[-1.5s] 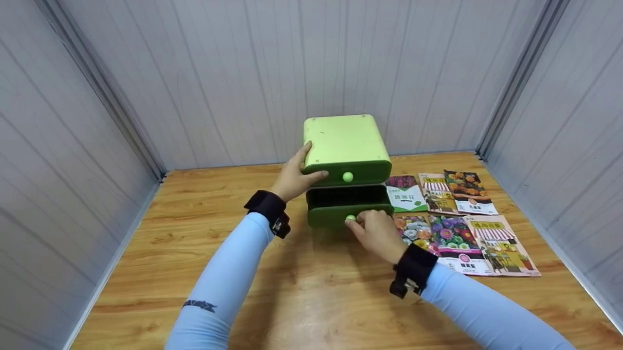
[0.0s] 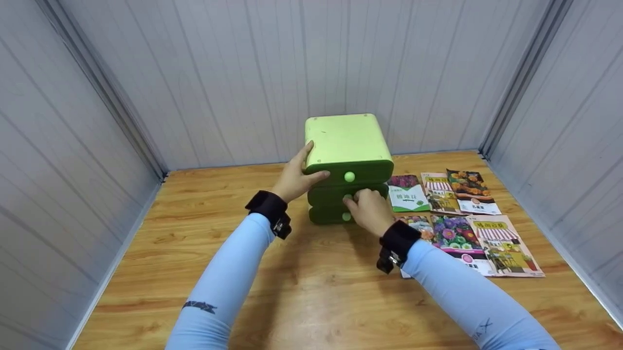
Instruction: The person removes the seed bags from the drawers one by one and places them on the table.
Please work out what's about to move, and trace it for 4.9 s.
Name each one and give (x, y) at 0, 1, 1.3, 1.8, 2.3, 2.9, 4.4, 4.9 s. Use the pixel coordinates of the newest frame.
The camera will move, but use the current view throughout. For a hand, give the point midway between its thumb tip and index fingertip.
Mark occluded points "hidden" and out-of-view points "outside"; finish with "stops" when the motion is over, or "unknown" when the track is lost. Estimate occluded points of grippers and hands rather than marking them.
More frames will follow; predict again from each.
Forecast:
green drawer with round knob: (347, 216) (344, 215) (344, 215) (344, 215) (344, 215) (347, 223) (352, 253) (352, 253)
left hand: (317, 154) (315, 170) (321, 175) stops
right hand: (348, 203) (348, 219) (347, 219) (344, 217) (346, 219) (349, 234) (354, 266) (354, 267)

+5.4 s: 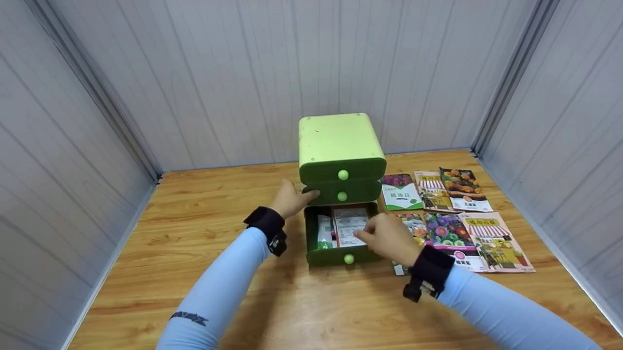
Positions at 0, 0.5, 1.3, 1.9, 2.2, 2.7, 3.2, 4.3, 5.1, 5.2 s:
left hand: (302, 185) (313, 206) (332, 214) (332, 216) (334, 215) (334, 219) (337, 221) (332, 218) (328, 224) (328, 227)
right hand: (358, 239) (362, 209) (359, 222) (356, 231) (355, 232) (355, 233) (353, 231) (346, 222) (347, 226) (349, 227)

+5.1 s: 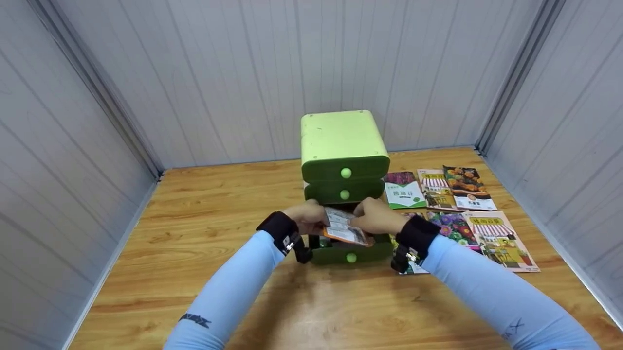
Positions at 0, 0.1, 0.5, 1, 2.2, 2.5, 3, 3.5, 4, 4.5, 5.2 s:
orange marigold seed packet: (346, 227) (346, 229) (347, 234) (348, 236) (351, 211) (355, 212) (357, 232) (363, 243) (367, 231) (362, 227) (356, 221)
left hand: (330, 223) (331, 225) (333, 231) (333, 233) (334, 210) (336, 204) (332, 200) (343, 224) (342, 225) (337, 225) (336, 211)
right hand: (350, 225) (352, 225) (349, 228) (358, 221) (357, 209) (360, 208) (359, 227) (360, 239) (358, 235) (361, 216) (357, 219)

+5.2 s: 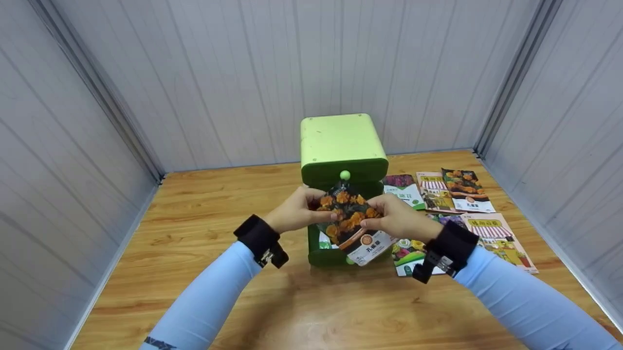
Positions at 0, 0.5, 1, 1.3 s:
orange marigold seed packet: (355, 223) (350, 203) (339, 203) (330, 201)
left hand: (335, 213) (333, 200) (328, 204) (319, 202)
right hand: (356, 221) (352, 199) (342, 200) (343, 202)

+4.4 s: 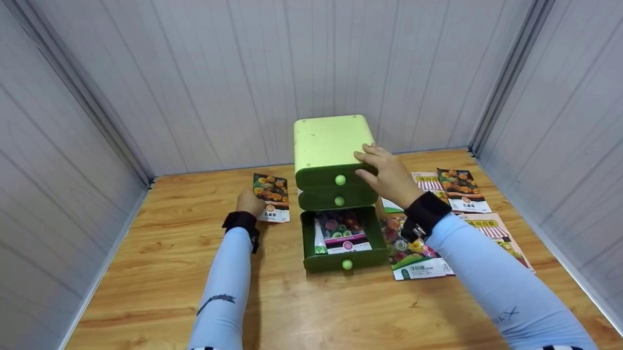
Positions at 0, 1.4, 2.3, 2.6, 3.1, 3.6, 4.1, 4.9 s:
left hand: (255, 198) (261, 203) (279, 196) (292, 210) (321, 229) (329, 226) stops
right hand: (353, 161) (353, 162) (354, 161) (358, 161) (367, 188) (357, 226) (350, 236) (345, 242)

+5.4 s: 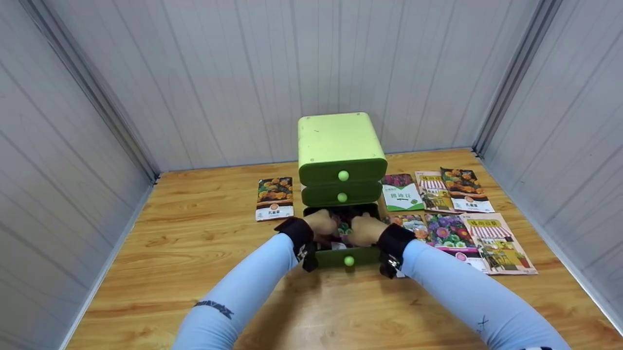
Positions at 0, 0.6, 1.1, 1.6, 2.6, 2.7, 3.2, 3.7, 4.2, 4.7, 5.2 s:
purple and pink aster seed packet: (343, 228) (341, 228) (342, 225) (345, 227) (343, 240) (342, 236) (332, 222) (304, 224) (265, 211) (235, 201) (230, 195)
left hand: (335, 222) (328, 222) (327, 224) (328, 230) (328, 236) (328, 234) (318, 221) (292, 219) (253, 208) (223, 201) (218, 196)
right hand: (347, 237) (346, 226) (353, 214) (352, 221) (357, 233) (356, 230) (350, 206) (360, 163) (356, 159) stops

